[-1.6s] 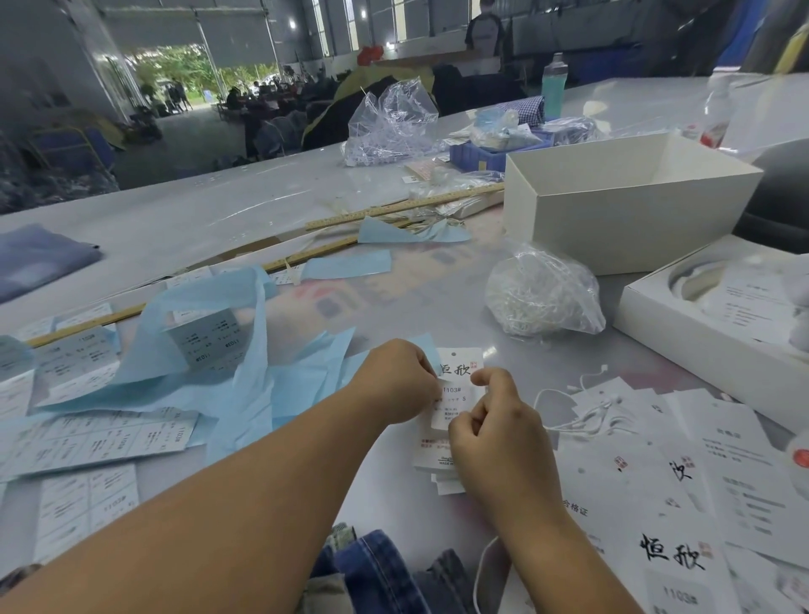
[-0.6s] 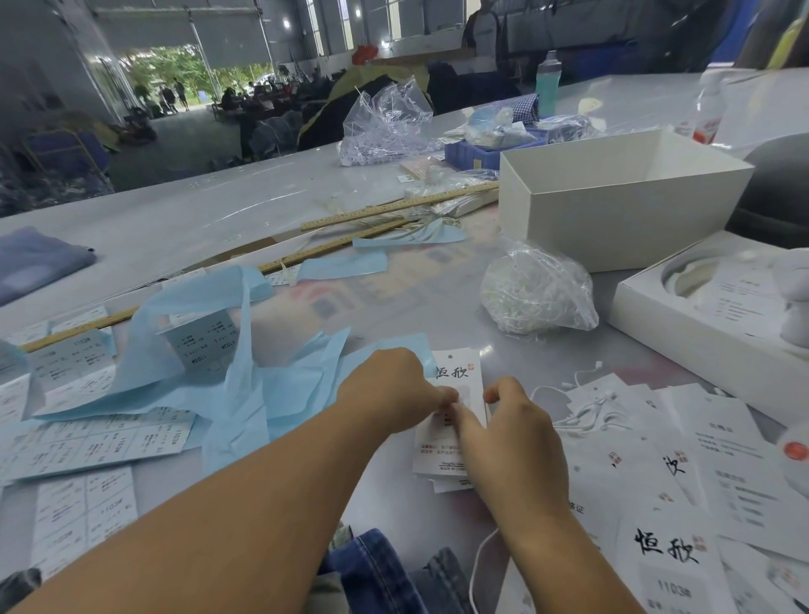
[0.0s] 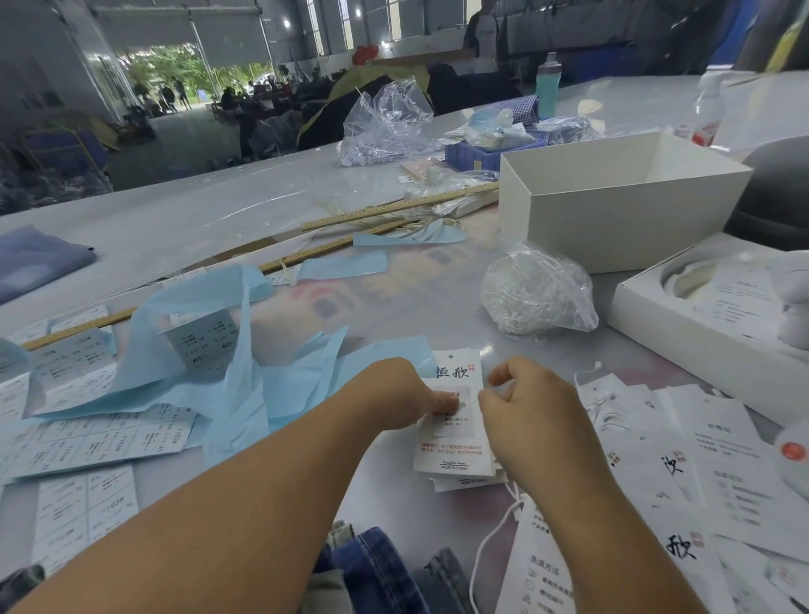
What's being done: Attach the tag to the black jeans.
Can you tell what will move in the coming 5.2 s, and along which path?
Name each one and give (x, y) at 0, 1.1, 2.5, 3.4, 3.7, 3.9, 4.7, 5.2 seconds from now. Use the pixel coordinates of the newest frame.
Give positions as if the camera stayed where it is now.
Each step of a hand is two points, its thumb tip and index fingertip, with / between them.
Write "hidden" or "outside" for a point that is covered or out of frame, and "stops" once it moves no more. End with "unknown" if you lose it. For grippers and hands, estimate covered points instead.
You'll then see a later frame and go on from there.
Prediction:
white paper hang tag: (455, 415) (463, 392) hidden hidden hidden hidden hidden hidden
white tag string: (484, 547) outside (402, 609) hidden hidden hidden hidden hidden
left hand: (458, 398)/(412, 404) (518, 434)/(447, 426) (243, 335)/(293, 282) unknown
right hand: (488, 388)/(481, 378) (487, 531)/(490, 542) (433, 478)/(441, 414) unknown

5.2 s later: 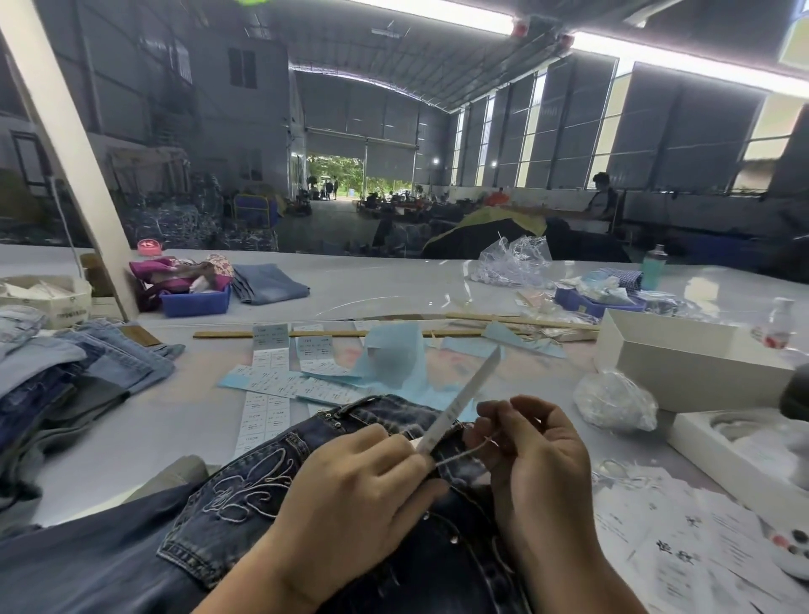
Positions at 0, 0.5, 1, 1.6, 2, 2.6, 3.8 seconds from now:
white paper hang tag: (458, 403) (442, 425) (442, 432) (454, 419) (424, 433) (438, 431) (501, 446)
white tag string: (465, 453) (443, 485) (440, 485) (436, 484) (445, 484) (440, 483) hidden
left hand: (443, 474)/(423, 473) (397, 441)/(398, 450) (461, 476)/(435, 429) (406, 430)/(454, 397) (426, 435)/(469, 409) (432, 407)/(443, 420) (426, 415)/(427, 423)
right hand: (495, 406)/(506, 401) (477, 395)/(465, 408) (454, 423)/(452, 451) (465, 430)/(467, 464) (450, 411)/(455, 461) (458, 417)/(442, 425) (561, 409)/(579, 414)

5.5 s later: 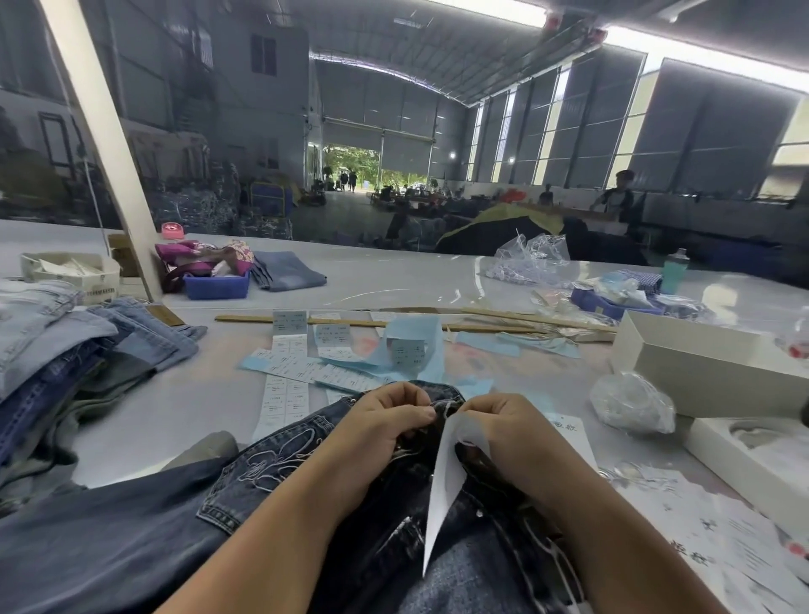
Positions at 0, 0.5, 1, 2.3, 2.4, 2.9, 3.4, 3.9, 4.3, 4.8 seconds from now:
white paper hang tag: (445, 481) (435, 448) (433, 492) (534, 474) (531, 476) (510, 451) (420, 476) (441, 498) (454, 504) (459, 509)
white tag string: hidden hidden hidden (443, 404) (446, 403) (434, 390) (421, 376) (402, 394) (427, 421) (431, 420)
black jeans: (373, 538) (385, 532) (373, 534) (388, 514) (386, 516) (382, 518) (265, 484) (265, 494) (273, 491) (271, 498)
left hand: (437, 416)/(430, 416) (440, 425)/(459, 416) (433, 421)/(436, 407) (414, 400)/(428, 397) (410, 392)/(427, 392) (395, 373)/(420, 388) (396, 374)/(422, 381) (376, 365)/(398, 378) (408, 376)/(402, 422) (411, 393)/(407, 429)
right hand: (454, 424)/(447, 443) (452, 418)/(454, 442) (451, 420)/(452, 444) (482, 401)/(462, 388) (472, 398)/(470, 408) (476, 355)/(472, 373) (423, 350)/(415, 335) (409, 389)/(403, 392) (425, 372)/(422, 396) (432, 368)/(420, 394)

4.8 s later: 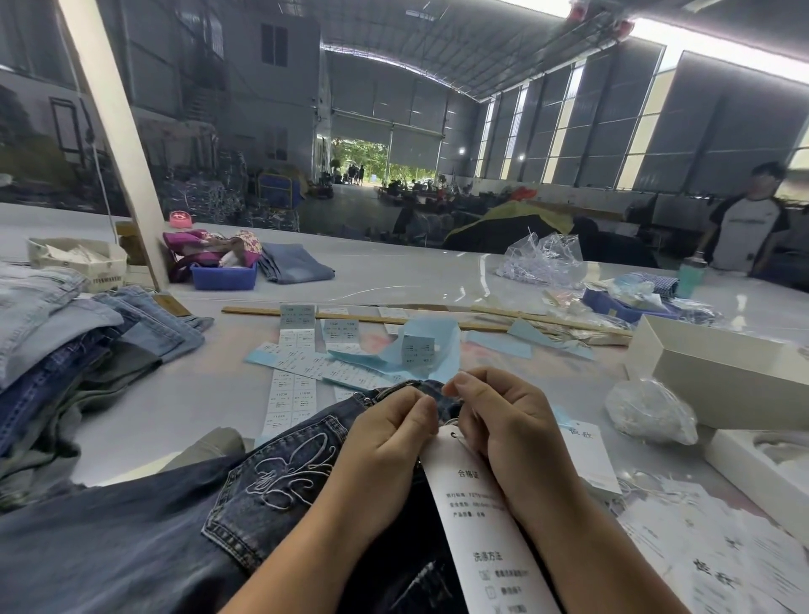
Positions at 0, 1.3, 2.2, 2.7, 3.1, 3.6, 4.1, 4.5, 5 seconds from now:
white paper hang tag: (485, 529) (488, 534) (483, 533) (482, 535) (484, 537) (485, 541) (484, 540) (483, 540) (529, 554)
white tag string: (455, 430) (442, 431) (456, 432) (456, 433) (450, 430) (462, 437) (455, 433) (452, 429) (470, 412)
black jeans: (284, 513) (269, 523) (273, 521) (273, 518) (271, 520) (265, 527) (272, 522) (276, 523) (395, 564)
left hand: (434, 401)/(429, 439) (440, 402)/(446, 433) (440, 407)/(452, 431) (438, 406)/(450, 428) (441, 408)/(457, 424) (466, 421)/(445, 436) (462, 422)/(438, 436) (460, 411)/(437, 432) (448, 389)/(453, 408)
right hand: (455, 374)/(444, 402) (436, 406)/(435, 425) (439, 391)/(429, 411) (439, 393)/(427, 413) (443, 400)/(435, 421) (451, 412)/(454, 435) (448, 416)/(455, 435) (445, 404)/(442, 429) (472, 462)/(487, 388)

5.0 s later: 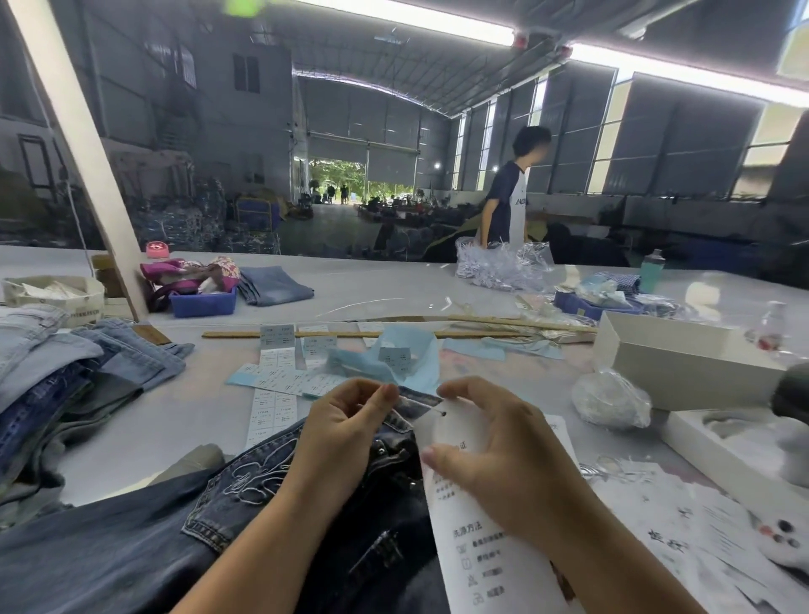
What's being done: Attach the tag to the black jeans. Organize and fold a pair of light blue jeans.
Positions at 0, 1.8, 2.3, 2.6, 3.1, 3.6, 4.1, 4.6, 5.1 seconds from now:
white paper hang tag: (478, 525) hidden hidden hidden (476, 578) stops
white tag string: (417, 404) hidden hidden hidden (464, 516) hidden hidden hidden hidden
black jeans: (354, 538) (351, 603) outside outside outside (239, 589) (11, 541) stops
light blue jeans: (38, 354) (38, 354) (38, 354) (38, 354) (38, 354) (38, 354) outside outside outside
right hand: (419, 446)/(431, 382) (466, 482)/(454, 449) (466, 457)/(454, 465) (501, 372)/(484, 386) (419, 476)/(419, 444) (308, 489)/(321, 468) (74, 447)/(107, 422) outside outside/(51, 384)

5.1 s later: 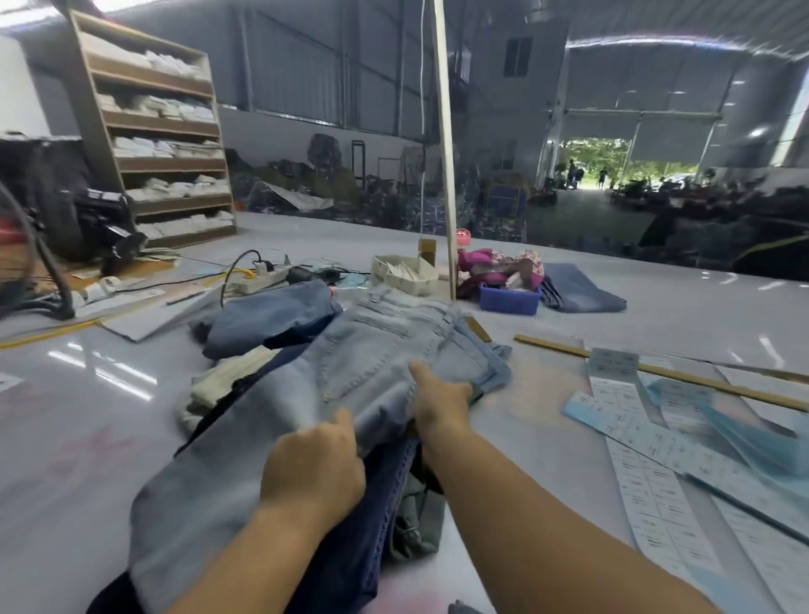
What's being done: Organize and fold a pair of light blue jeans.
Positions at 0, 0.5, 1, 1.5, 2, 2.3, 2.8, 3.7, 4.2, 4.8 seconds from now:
light blue jeans: (310, 405) (629, 577) hidden hidden hidden hidden hidden hidden hidden hidden
left hand: (348, 458)/(338, 436) (505, 529)/(484, 522) unknown
right hand: (409, 362)/(448, 386) (549, 344)/(603, 385) unknown

